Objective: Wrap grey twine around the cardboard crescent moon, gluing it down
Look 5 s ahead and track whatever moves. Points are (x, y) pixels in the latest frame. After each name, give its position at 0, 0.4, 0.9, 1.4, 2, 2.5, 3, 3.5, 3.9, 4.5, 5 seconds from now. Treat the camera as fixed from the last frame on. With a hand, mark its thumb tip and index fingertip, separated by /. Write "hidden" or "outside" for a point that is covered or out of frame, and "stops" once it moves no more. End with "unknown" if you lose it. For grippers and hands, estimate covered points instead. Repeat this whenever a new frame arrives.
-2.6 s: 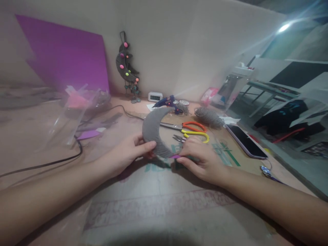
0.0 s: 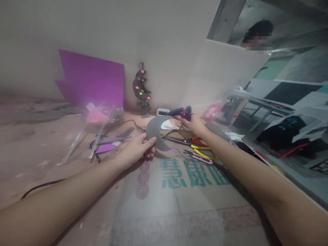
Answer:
blue hot glue gun: (180, 112) (199, 129) (198, 151) (194, 153) (195, 153) (195, 153) (194, 154) (194, 153) (205, 137) (185, 119) (179, 118)
right hand: (180, 119)/(183, 118) (191, 137)/(188, 136) (190, 157)/(192, 156) (188, 159)/(193, 158) (187, 159)/(194, 158) (188, 159)/(196, 159) (188, 159)/(195, 159) (188, 158)/(194, 158) (199, 139)/(198, 146) (184, 125)/(185, 126) (179, 124)/(180, 122)

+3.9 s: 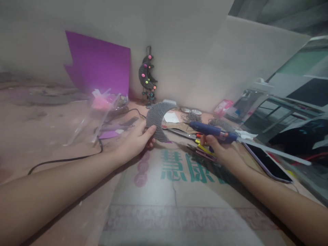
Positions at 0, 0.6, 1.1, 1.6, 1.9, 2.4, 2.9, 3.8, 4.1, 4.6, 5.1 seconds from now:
grey twine-wrapped crescent moon: (154, 120) (155, 120) (155, 120) (158, 124) (159, 125) (162, 130) (164, 132) (160, 125) (156, 133) (147, 131) (148, 125)
blue hot glue gun: (213, 132) (192, 112) (185, 111) stops
left hand: (157, 126)/(157, 129) (159, 127)/(157, 131) (159, 127)/(157, 132) (163, 131)/(159, 136) (163, 133)/(159, 139) (165, 137)/(160, 144) (165, 138)/(160, 145) (163, 135)/(159, 141) (167, 140)/(164, 141) (165, 136)/(159, 144) (160, 133)/(151, 151)
right hand: (205, 134)/(203, 141) (190, 118)/(191, 120) (185, 117)/(186, 116) (187, 143)/(182, 137) (180, 154)/(176, 143) (180, 151)/(180, 154) (181, 150)/(180, 152) (183, 154)/(183, 156) (181, 155)/(181, 157) (178, 159)/(183, 158) (202, 151)/(201, 149)

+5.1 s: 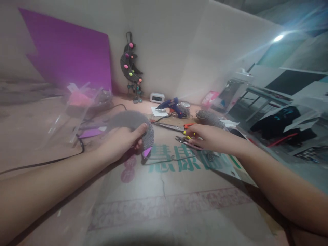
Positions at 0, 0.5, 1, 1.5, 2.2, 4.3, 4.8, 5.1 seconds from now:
left hand: (146, 127)/(138, 146) (148, 130)/(139, 142) (148, 129)/(141, 144) (150, 130)/(144, 145) (148, 126)/(144, 140) unknown
right hand: (189, 141)/(189, 139) (189, 141)/(190, 138) (194, 136)/(193, 136) (184, 134)/(185, 135) (188, 151)/(188, 149) (248, 109)/(245, 118) (212, 118)/(211, 121) (194, 127)/(191, 127)

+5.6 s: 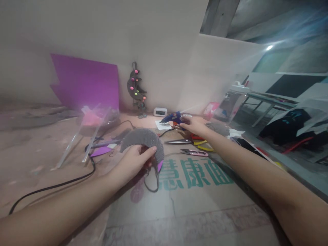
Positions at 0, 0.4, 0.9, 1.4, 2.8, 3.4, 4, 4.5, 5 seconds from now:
grey twine-wrapped crescent moon: (145, 137) (145, 137) (142, 136) (140, 135) stops
blue hot glue gun: (173, 118) (178, 115) (198, 141) (190, 166) hidden hidden (187, 165) (190, 164) (190, 161)
right hand: (180, 125)/(180, 121) (178, 121)/(179, 119) (186, 147)/(183, 146) (180, 176)/(184, 173) unknown

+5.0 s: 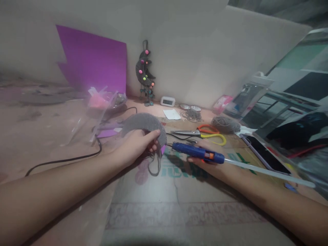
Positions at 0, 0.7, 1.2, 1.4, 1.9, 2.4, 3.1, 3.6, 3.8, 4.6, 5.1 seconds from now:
grey twine-wrapped crescent moon: (146, 122) (145, 123) (146, 123) (147, 123) (149, 124) (147, 120) (143, 111) (154, 128) (153, 127) (155, 124) (156, 123)
blue hot glue gun: (198, 152) (194, 145) (214, 127) (225, 117) (186, 103) (183, 107) stops
left hand: (161, 131)/(156, 147) (161, 131)/(156, 145) (162, 131)/(157, 146) (163, 131)/(158, 147) (163, 132)/(158, 146) (161, 129)/(157, 143) (161, 122)/(159, 138) (167, 142)/(159, 156) (167, 141)/(159, 155) (167, 139)/(161, 148) (167, 137)/(161, 149)
right hand: (186, 158)/(195, 157) (188, 150)/(193, 151) unknown

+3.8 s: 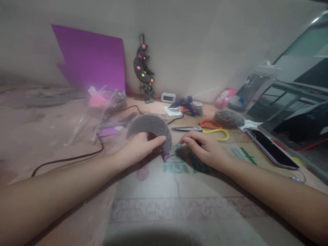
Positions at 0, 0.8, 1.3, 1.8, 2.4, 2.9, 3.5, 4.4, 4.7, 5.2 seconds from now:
grey twine-wrapped crescent moon: (152, 124) (154, 121) (155, 120) (156, 121) (160, 124) (167, 119) (166, 121) (169, 117) (169, 118) (167, 120)
left hand: (167, 138)/(160, 152) (167, 135)/(162, 145) (167, 133)/(161, 146) (167, 134)/(160, 149) (170, 140)/(162, 153) (169, 142)/(166, 144) (172, 154)/(176, 142) unknown
right hand: (182, 139)/(180, 146) (174, 148)/(178, 146) (173, 148)/(180, 147) (172, 152)/(176, 149) (173, 146)/(171, 139) (176, 138)/(182, 146) (176, 139)/(181, 146) (179, 134)/(184, 143) (178, 134)/(183, 142) (177, 136)/(182, 144)

